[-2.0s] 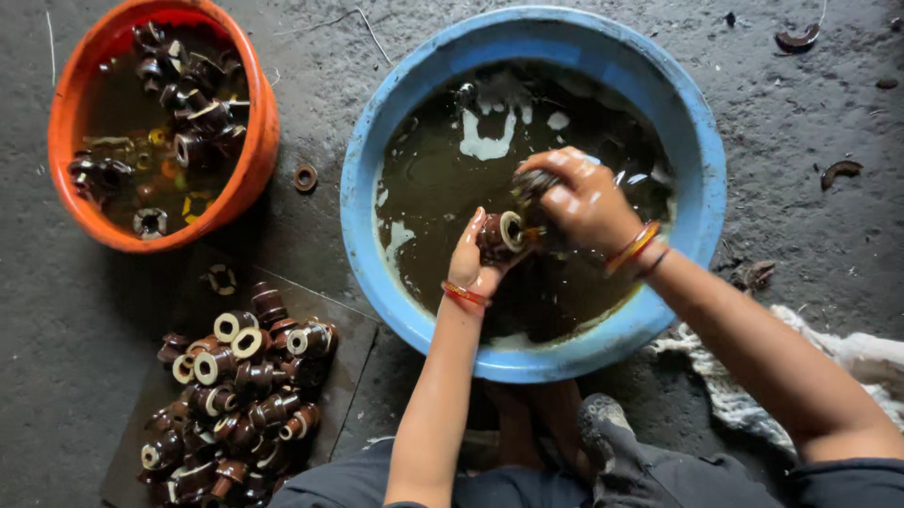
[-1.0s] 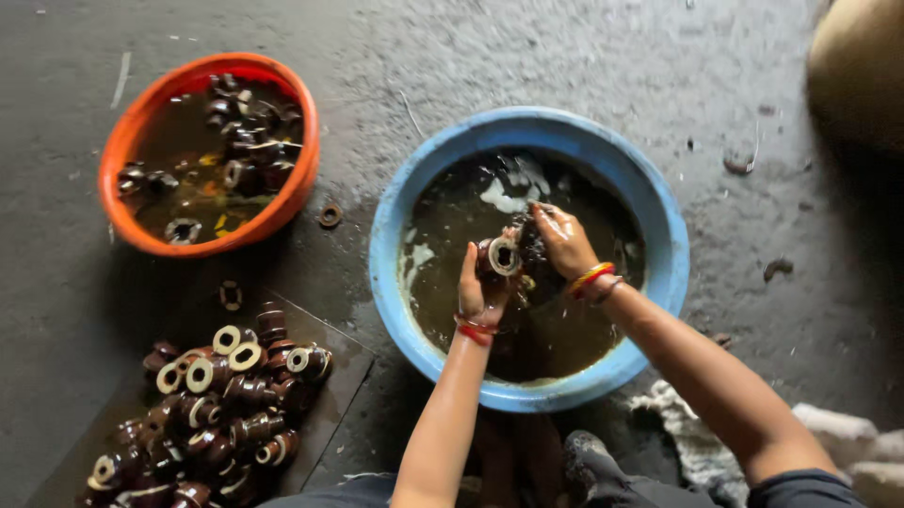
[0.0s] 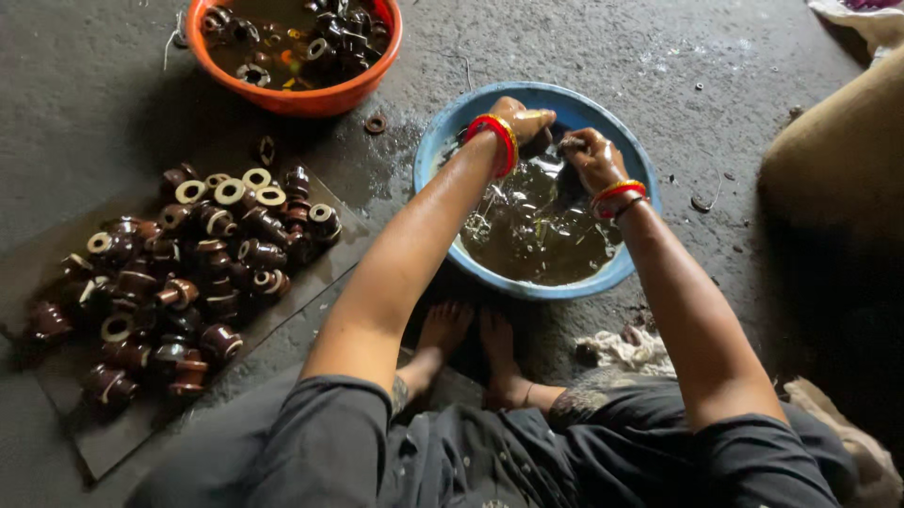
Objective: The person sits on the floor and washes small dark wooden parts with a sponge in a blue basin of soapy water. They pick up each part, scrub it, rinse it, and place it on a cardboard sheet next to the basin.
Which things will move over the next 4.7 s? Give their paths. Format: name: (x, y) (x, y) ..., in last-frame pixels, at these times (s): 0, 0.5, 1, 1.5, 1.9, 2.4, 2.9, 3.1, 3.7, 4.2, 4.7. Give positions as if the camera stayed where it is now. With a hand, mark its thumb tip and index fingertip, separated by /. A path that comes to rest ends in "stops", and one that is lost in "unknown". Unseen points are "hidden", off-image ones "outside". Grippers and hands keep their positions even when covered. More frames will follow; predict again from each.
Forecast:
dark scrubbing sponge: (571, 148) (525, 168) (542, 202) (556, 225) (549, 231) (539, 204) (520, 215) (533, 192) (525, 196) (514, 184) (503, 171)
dark brown part with wide pale rim: (537, 138) (529, 165) (522, 187) (523, 200) (524, 211) (518, 217) (521, 214) (533, 195) (517, 195) (513, 198) (508, 206)
left hand: (558, 117)/(541, 136) (514, 168)/(493, 182) (555, 168)/(531, 185) (583, 137)/(535, 146) (541, 176)/(529, 201) (507, 185)/(521, 205) (525, 179)/(536, 207) (527, 174)/(542, 187) (512, 169)/(526, 181) (508, 178)/(521, 184) (517, 189)/(527, 198)
right hand: (549, 140)/(554, 130) (517, 166)/(521, 154) (532, 208)/(524, 187) (546, 228)/(553, 202) (528, 253)/(540, 215) (543, 214)/(544, 194) (517, 230)/(526, 202) (516, 206)/(536, 182) (537, 209)/(527, 188) (550, 231)/(548, 208) (517, 197)/(504, 161)

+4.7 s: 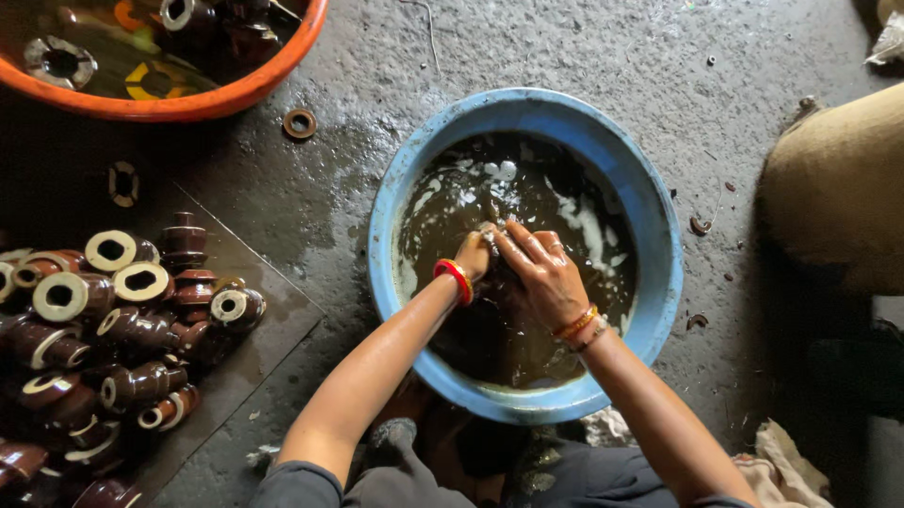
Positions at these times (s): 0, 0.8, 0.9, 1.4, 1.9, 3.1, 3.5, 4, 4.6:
dark scrubbing sponge: (497, 243) (524, 249) (532, 237) (516, 239) (497, 241) hidden (509, 240) (528, 225) (546, 211)
dark brown part with wide pale rim: (489, 243) (510, 247) (513, 248) (496, 244) (482, 243) (478, 231) (485, 244) (474, 248) (491, 243)
left hand: (501, 223)/(512, 231) (505, 234)/(507, 225) (507, 239)/(511, 223) (483, 218)/(500, 223) (476, 204)/(499, 221) (453, 194)/(488, 220) (482, 208)/(504, 220) (488, 209)/(500, 216) (484, 208)/(497, 215)
right hand: (515, 277)/(500, 232) (522, 259)/(521, 237) (519, 255)/(516, 241) (544, 263)/(544, 241) (488, 249)/(490, 246) (535, 251)/(546, 228) (513, 241)/(512, 223) (483, 218)/(499, 228) (537, 195)/(551, 202)

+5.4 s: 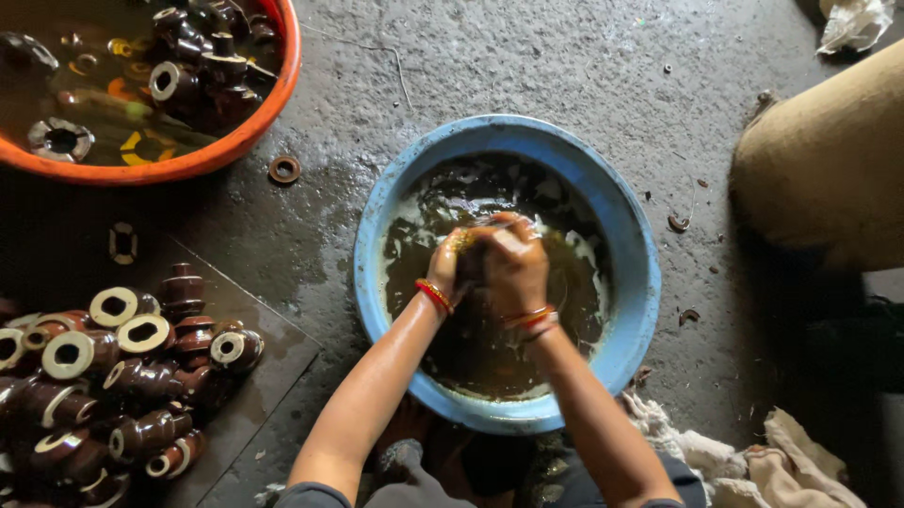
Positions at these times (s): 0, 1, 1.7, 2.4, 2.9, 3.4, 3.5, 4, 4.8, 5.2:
dark scrubbing sponge: (489, 237) hidden (521, 250) (514, 250) (508, 250) (541, 271) (557, 285) (557, 291) (546, 296) (565, 288)
dark brown part with wide pale rim: (470, 258) hidden (479, 258) (486, 260) (494, 250) (523, 259) (540, 264) (527, 216) outside outside
left hand: (455, 226)/(478, 228) (477, 239)/(495, 237) (464, 225)/(489, 236) (470, 218)/(482, 252) (483, 228)/(487, 242) (542, 261)/(520, 254) (557, 267)/(532, 256) (593, 262)/(562, 246) (3, 440)/outside (83, 333)/(73, 326)
right hand: (496, 243)/(478, 233) (460, 240)/(471, 243) (517, 247)/(519, 220) (494, 269)/(484, 249) (503, 261)/(508, 236) (527, 267)/(528, 253) (538, 283)/(547, 267) (534, 295)/(555, 277) (530, 293)/(540, 288) (553, 293)/(566, 282)

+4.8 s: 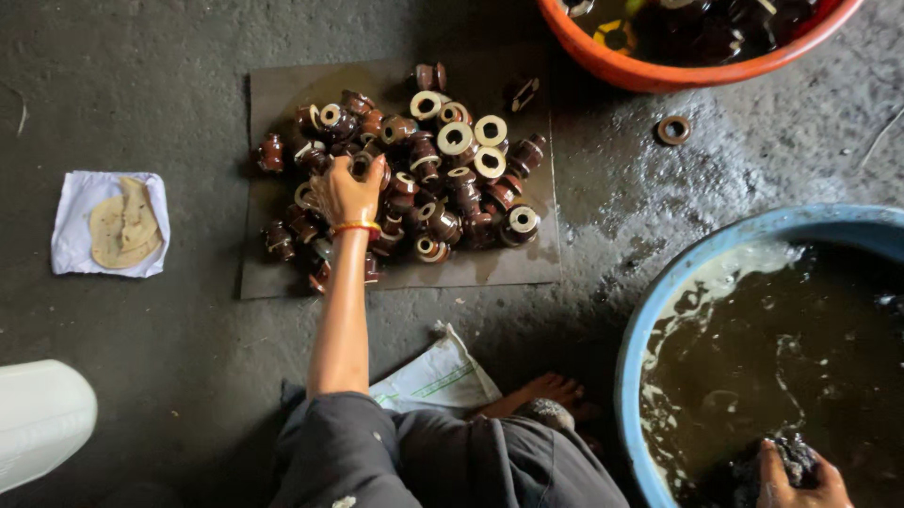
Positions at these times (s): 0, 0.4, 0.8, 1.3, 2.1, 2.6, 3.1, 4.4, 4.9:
dark scrubbing sponge: (785, 463) (822, 484) (846, 499) (805, 482) (838, 442) (870, 403) (806, 415) (885, 458) (862, 427)
dark brown part with wide pale rim: (366, 168) (398, 131) (398, 131) hidden hidden hidden hidden hidden hidden
dark brown ridged part with narrow neck: hidden hidden hidden hidden (761, 379) (786, 374) (805, 382) (784, 390) (803, 382)
left hand: (388, 154)/(356, 154) (477, 132)/(476, 123) (809, 378)/(821, 363) (702, 402)/(717, 395) (757, 367)/(747, 352) (809, 357)/(783, 367) (823, 396)/(826, 388) (790, 361)/(812, 392) (836, 360)/(839, 372)
right hand: (770, 440)/(786, 449) (800, 470)/(831, 480) (818, 488)/(842, 503) (775, 474)/(822, 476) (790, 464)/(849, 450) (825, 432)/(875, 405) (762, 409)/(807, 398) (853, 446)/(880, 433) (773, 442)/(844, 419)

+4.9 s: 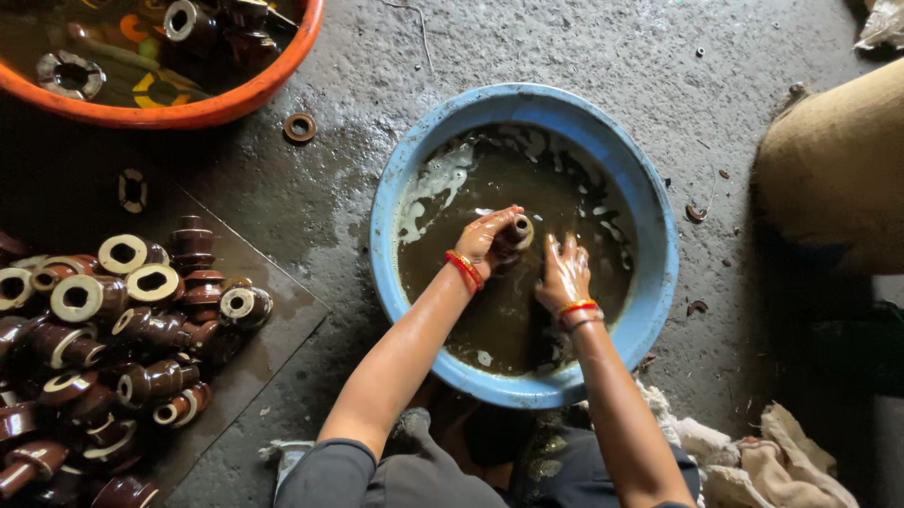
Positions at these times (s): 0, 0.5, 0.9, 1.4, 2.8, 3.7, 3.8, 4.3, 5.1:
dark scrubbing sponge: (550, 237) (525, 232) (530, 240) (527, 239) (550, 229) (533, 245) (535, 248) (568, 238) (515, 219)
left hand: (515, 206)/(522, 211) (500, 187)/(508, 221) (515, 203)/(516, 217) (507, 192)/(515, 216) (490, 204)/(491, 219) (516, 210)/(513, 223) (520, 212)/(515, 222) (493, 189)/(509, 204) (500, 193)/(509, 218)
right hand: (537, 277)/(550, 231) (528, 276)/(520, 239) (527, 248)/(529, 227) (529, 250)/(530, 233) (549, 226)/(542, 206) (532, 254)/(539, 238) (533, 255)/(538, 237) (562, 256)/(573, 217) (526, 242)/(518, 222)

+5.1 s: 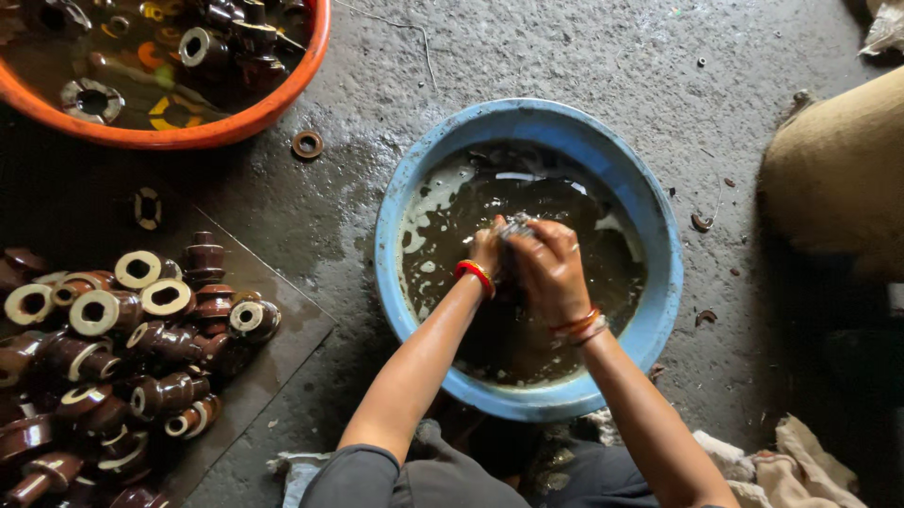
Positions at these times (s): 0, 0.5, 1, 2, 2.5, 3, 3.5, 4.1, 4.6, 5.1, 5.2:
dark scrubbing sponge: (517, 231) (527, 249) (537, 243) (570, 279) (571, 257) (571, 264) (609, 269) (585, 267) (555, 274) (546, 241) (549, 245)
dark brown ridged part with narrow neck: (503, 248) (518, 239) (521, 246) (588, 222) (63, 306) outside hidden hidden hidden hidden hidden
dark brown glossy part: hidden hidden hidden hidden hidden hidden hidden hidden (503, 222) (505, 252) (514, 258)
left hand: (504, 205)/(513, 229) (515, 220)/(519, 229) (521, 215)/(524, 234) (589, 253)/(582, 230) (145, 295)/(119, 307) outside (448, 225)/(432, 207) (492, 223)/(503, 190) (514, 236)/(503, 211) (513, 235)/(526, 240) (514, 239)/(528, 246)
right hand: (528, 254)/(520, 235) (537, 250)/(528, 227) (533, 253)/(534, 226) (551, 289)/(568, 255) (554, 274)/(564, 254) (555, 283)/(577, 259) (590, 270)/(617, 254) (570, 271)/(593, 253) (550, 287)/(565, 256) (531, 248)/(545, 227) (537, 234)/(549, 227)

